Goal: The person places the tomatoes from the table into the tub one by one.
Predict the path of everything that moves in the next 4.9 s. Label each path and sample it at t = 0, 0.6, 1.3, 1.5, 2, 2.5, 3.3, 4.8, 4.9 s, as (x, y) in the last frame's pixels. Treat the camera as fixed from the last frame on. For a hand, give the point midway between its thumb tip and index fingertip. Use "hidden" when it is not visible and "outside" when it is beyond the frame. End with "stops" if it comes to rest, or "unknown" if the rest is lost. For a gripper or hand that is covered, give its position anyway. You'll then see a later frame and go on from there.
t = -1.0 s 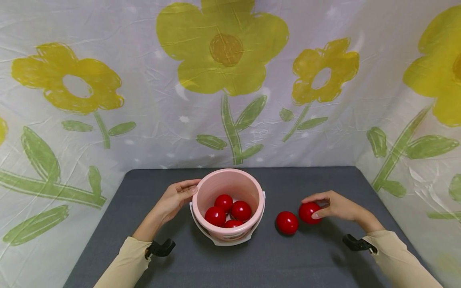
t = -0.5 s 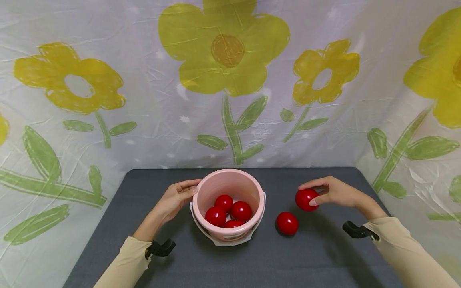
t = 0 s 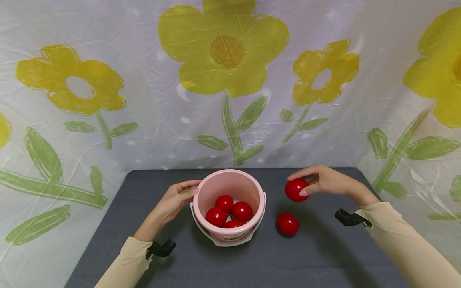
red tomato: (297, 190) (276, 179) (244, 178) (236, 180) (225, 192) (225, 198) (233, 203) stops
right hand: (289, 186) (268, 176) (234, 175) (226, 177) (214, 188) (214, 196) (216, 188) (280, 216) (280, 217)

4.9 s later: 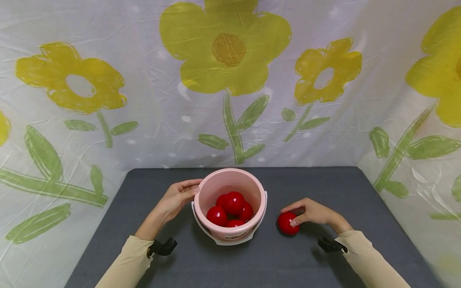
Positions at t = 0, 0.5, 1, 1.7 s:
red tomato: (288, 223) (290, 211) (279, 182) (239, 171)
right hand: (281, 216) (283, 203) (271, 177) (233, 165)

